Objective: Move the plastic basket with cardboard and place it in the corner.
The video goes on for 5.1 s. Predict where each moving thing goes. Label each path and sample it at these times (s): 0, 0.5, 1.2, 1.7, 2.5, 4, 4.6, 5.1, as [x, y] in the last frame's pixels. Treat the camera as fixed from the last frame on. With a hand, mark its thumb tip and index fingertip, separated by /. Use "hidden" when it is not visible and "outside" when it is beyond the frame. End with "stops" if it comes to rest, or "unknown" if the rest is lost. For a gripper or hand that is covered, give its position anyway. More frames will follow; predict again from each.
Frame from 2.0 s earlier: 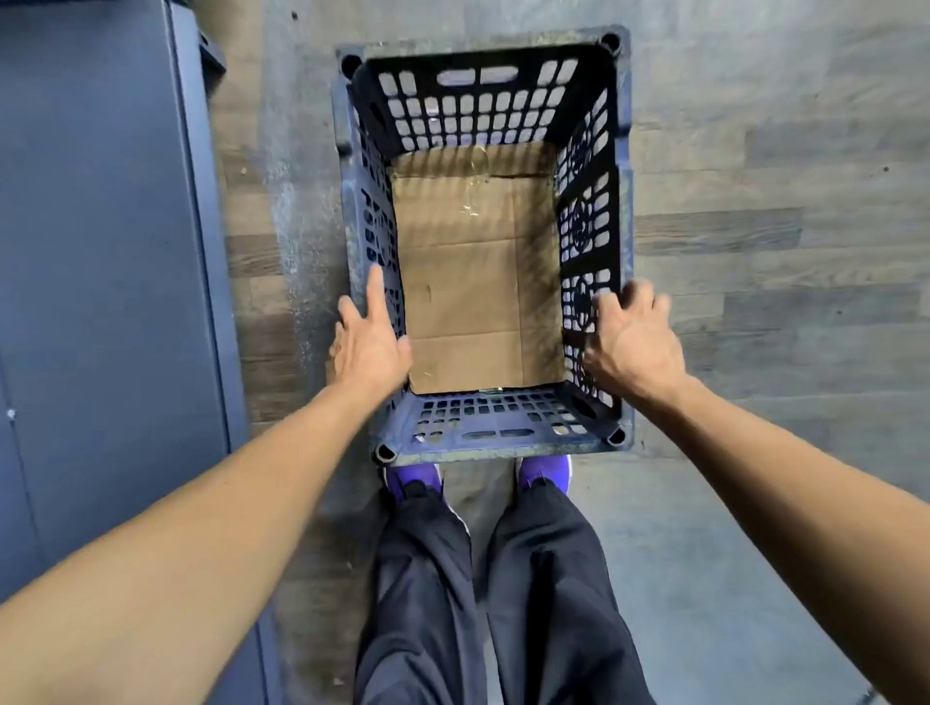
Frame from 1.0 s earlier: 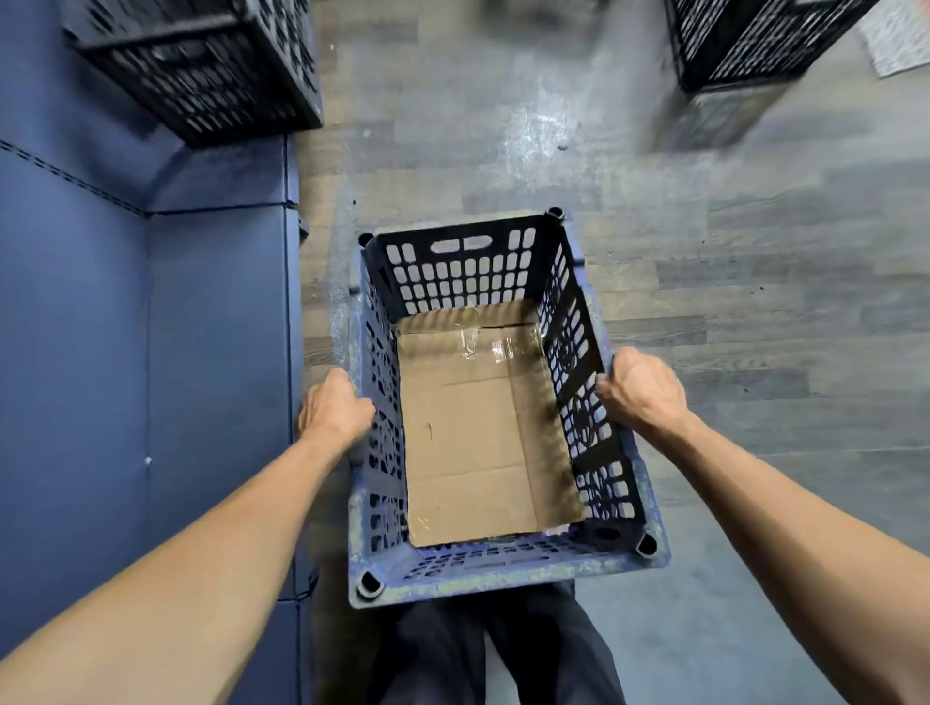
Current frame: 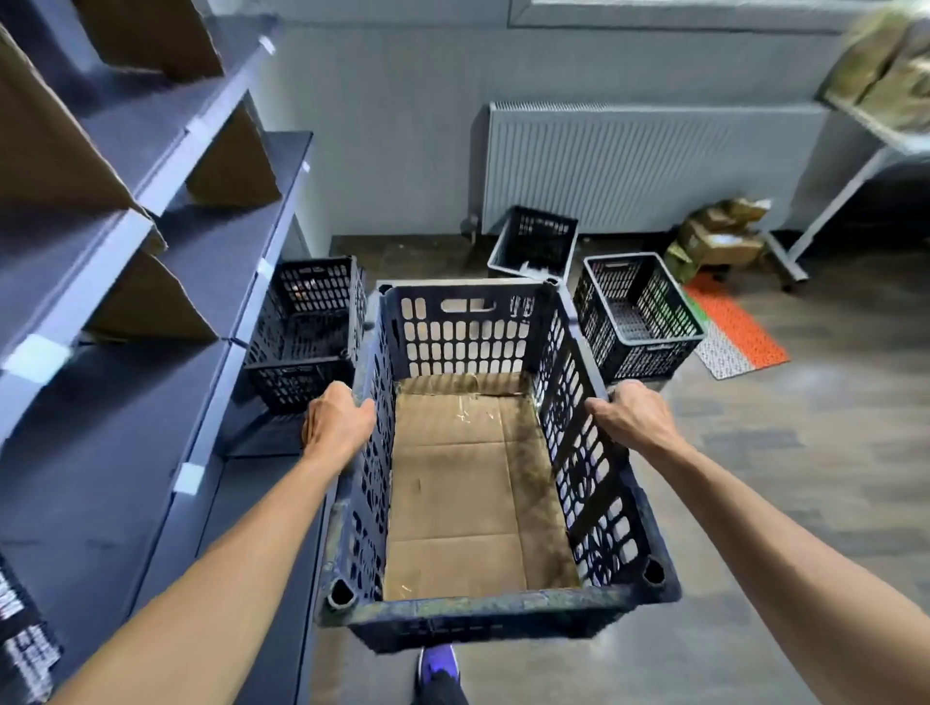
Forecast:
dark blue plastic basket with cardboard: [480, 465] [464, 392] [494, 268] [461, 214] [441, 157] [400, 112] [402, 138] [403, 180]
left hand: [363, 399]/[347, 413] [361, 319]/[351, 331] [402, 222]/[392, 236] [388, 175]/[379, 178] [373, 126]/[365, 138] [349, 112]/[347, 120] [374, 154]/[375, 151] [382, 198]/[385, 199]
right hand: [593, 400]/[610, 415] [570, 327]/[591, 339] [570, 217]/[583, 224] [532, 173]/[541, 188] [494, 124]/[503, 128] [421, 91]/[432, 92] [418, 119]/[423, 125] [418, 161]/[422, 165]

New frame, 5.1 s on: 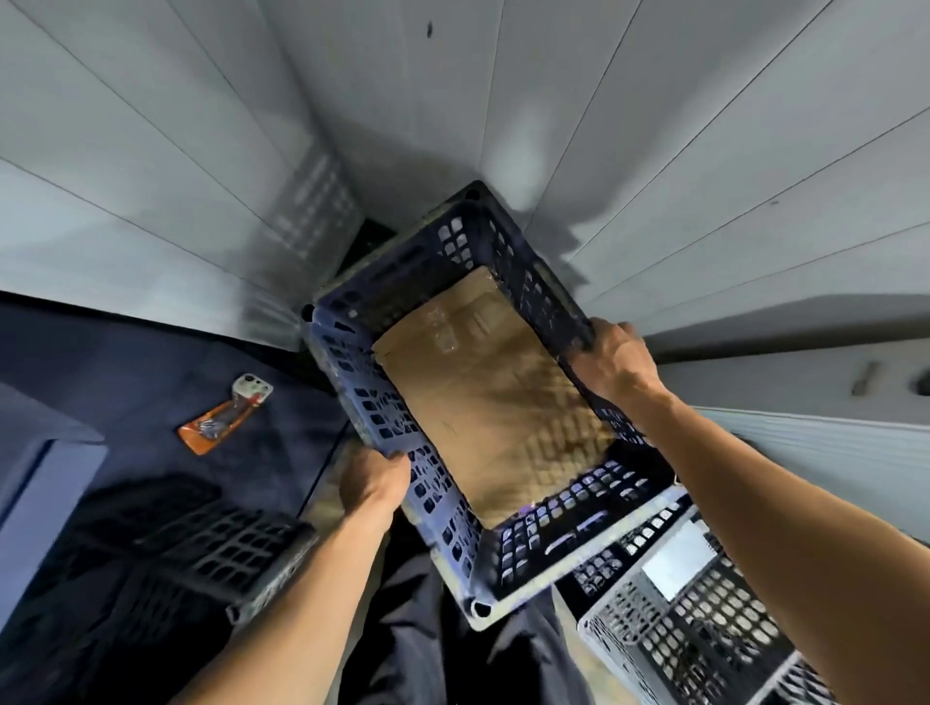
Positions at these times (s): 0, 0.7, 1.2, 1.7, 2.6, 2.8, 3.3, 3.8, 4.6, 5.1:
dark blue plastic basket with cardboard: [490, 404] [482, 393] [492, 373] [503, 367] [500, 372] [503, 372] [512, 361] [518, 366] stops
left hand: [396, 453]/[398, 471] [438, 441]/[435, 448] [470, 428]/[467, 436] [489, 437]/[483, 446] [484, 466]/[473, 445] [486, 464]/[475, 445] [518, 455]/[500, 440] [514, 455]/[507, 443] [484, 441]/[487, 424] [485, 442]/[487, 425]
right hand: [574, 350]/[585, 338] [529, 338]/[541, 328] [546, 354]/[550, 322] [524, 434]/[520, 414] [522, 498]/[509, 464] [529, 494]/[514, 459] [562, 481]/[543, 447] [565, 481]/[548, 457] [553, 470]/[540, 446] [552, 471]/[543, 446]

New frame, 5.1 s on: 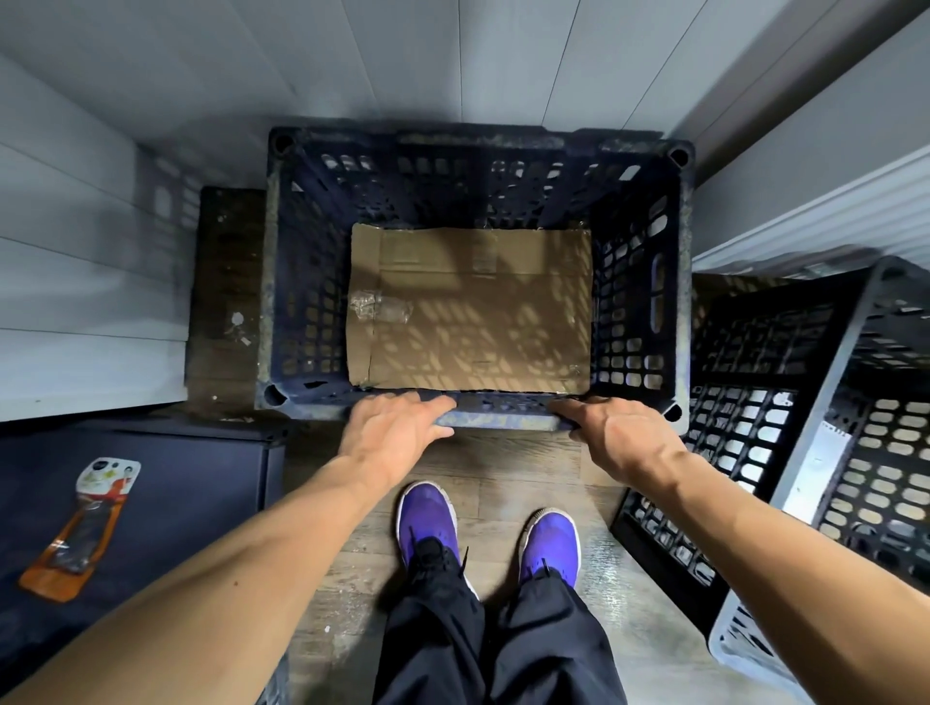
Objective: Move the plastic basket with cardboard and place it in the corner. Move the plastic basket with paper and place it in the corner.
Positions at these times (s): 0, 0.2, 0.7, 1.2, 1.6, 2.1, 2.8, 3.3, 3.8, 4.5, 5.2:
gray plastic basket with white paper: [811, 458] [811, 458] [811, 458] [811, 458] [811, 458] [811, 458] [786, 456] [772, 458] [808, 576] outside [656, 569]
left hand: [452, 421]/[449, 393] [452, 420]/[449, 391] [538, 438]/[521, 401] [638, 615]/[624, 550] outside/[757, 626] outside/[852, 631] [860, 536]/[830, 454] [822, 485]/[790, 437] [910, 611]/[881, 591] unknown
right hand: [574, 422]/[546, 390] [568, 431]/[560, 393] [594, 444]/[589, 407] [752, 587]/[736, 550] outside outside outside outside outside unknown

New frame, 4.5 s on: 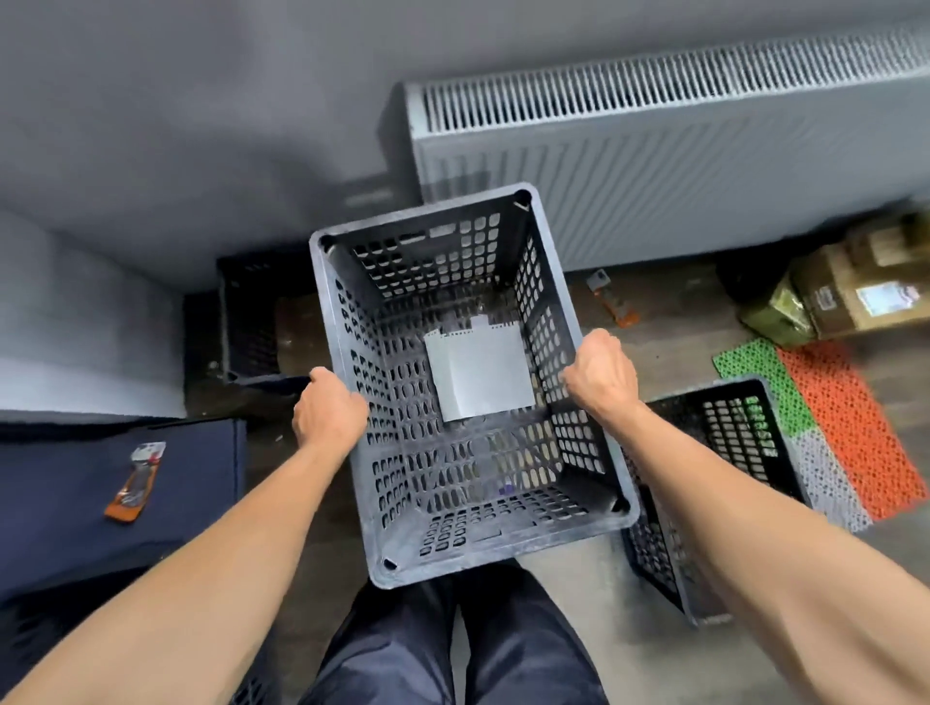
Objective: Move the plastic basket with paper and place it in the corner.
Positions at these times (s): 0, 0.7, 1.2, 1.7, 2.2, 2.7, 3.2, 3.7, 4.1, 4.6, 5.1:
gray plastic basket with white paper: [472, 390] [329, 366] [299, 328] [309, 302] [312, 291] [314, 289] [311, 289] [294, 286] [294, 272] stops
left hand: [347, 395]/[327, 389] [133, 425]/[116, 434] [134, 409]/[124, 423] [234, 379]/[236, 394] [243, 355]/[239, 369] [268, 344]/[260, 358] [273, 331]/[253, 354] [265, 330]/[229, 314] [289, 359]/[276, 338] [296, 350]/[293, 350] [296, 349]/[295, 353]
right hand: [573, 371]/[588, 356] [351, 275]/[361, 266] [279, 214]/[291, 202] [256, 182]/[256, 171] [270, 185]/[273, 180] [277, 188]/[281, 187] [283, 195]/[268, 172] [283, 228]/[269, 213] [310, 324]/[315, 314] [338, 347]/[336, 344] [334, 350]/[333, 351]

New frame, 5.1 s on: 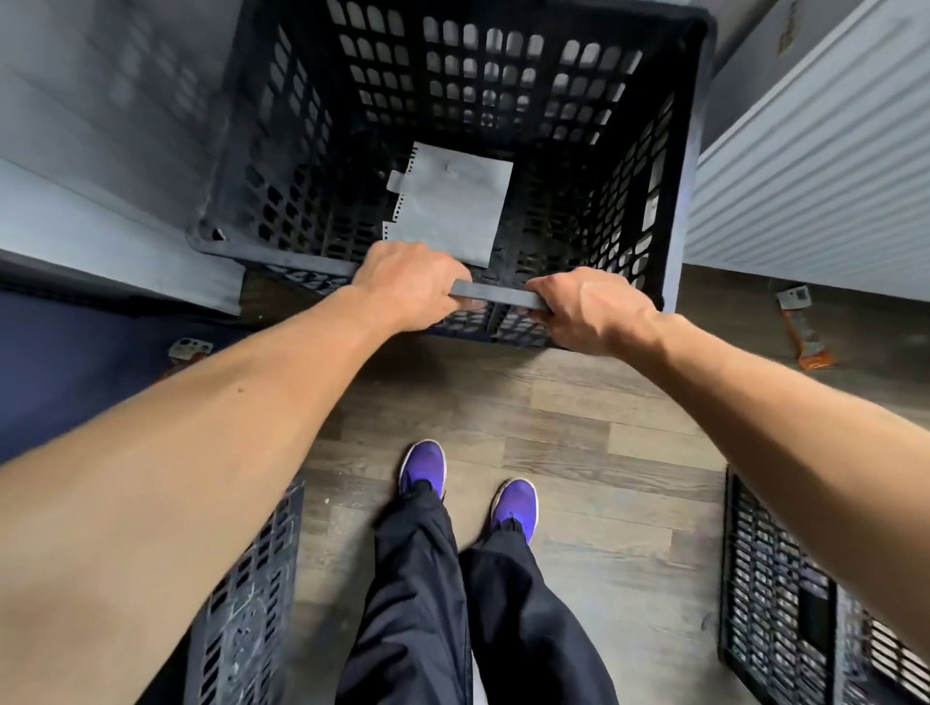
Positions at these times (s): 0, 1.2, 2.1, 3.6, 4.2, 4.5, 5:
gray plastic basket with white paper: [465, 167] [466, 163] [471, 166] [502, 161] [509, 168] [505, 164] [496, 172]
left hand: [470, 293]/[463, 297] [457, 284]/[458, 281] [480, 289]/[472, 281] [291, 267]/[300, 259] [276, 270]/[292, 269] [294, 257]/[294, 255] [323, 268]/[307, 269]
right hand: [532, 313]/[535, 315] [534, 297]/[544, 309] [552, 303]/[553, 308] [385, 281]/[401, 266] [383, 276]/[406, 275] [378, 263]/[400, 257] [465, 297]/[470, 290]

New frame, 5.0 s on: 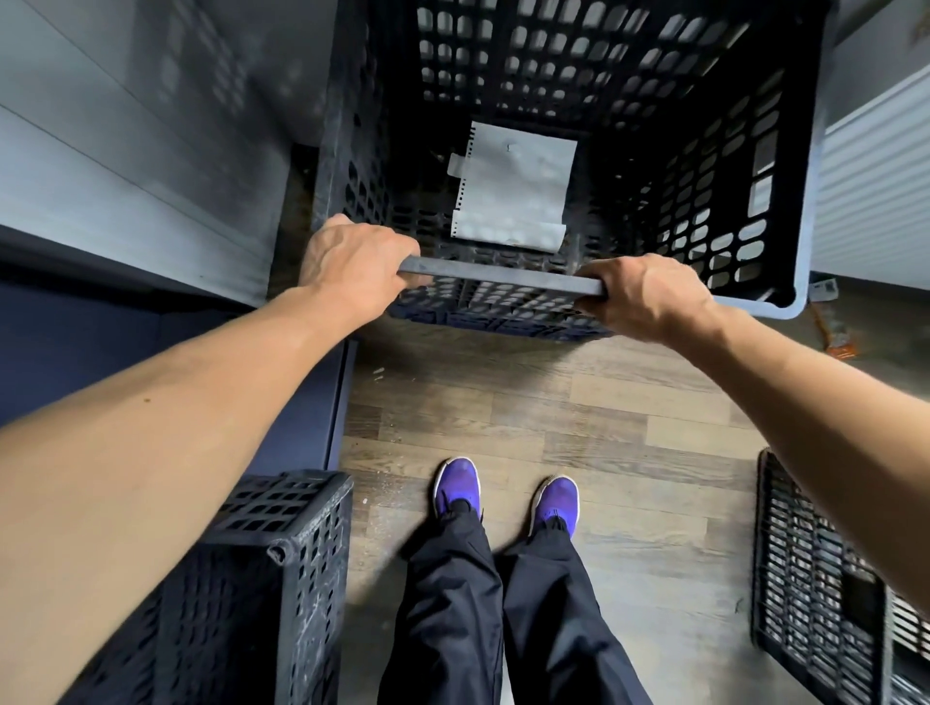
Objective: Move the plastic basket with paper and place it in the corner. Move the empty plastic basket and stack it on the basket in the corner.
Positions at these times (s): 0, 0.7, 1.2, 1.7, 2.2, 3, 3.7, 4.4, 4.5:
gray plastic basket with white paper: [552, 163] [562, 163] [563, 150] [567, 152] [571, 152] [443, 154] stops
left hand: [429, 267]/[408, 268] [415, 267]/[406, 270] [420, 264]/[413, 259] [544, 280]/[512, 272] [535, 278]/[514, 274] [683, 436]/[703, 391] outside [926, 652]/outside [913, 634]/outside
right hand: [578, 297]/[577, 289] [584, 289]/[591, 286] [610, 288]/[620, 284] [614, 285]/[628, 292] [621, 291]/[623, 288] [790, 462]/[782, 414] outside outside outside

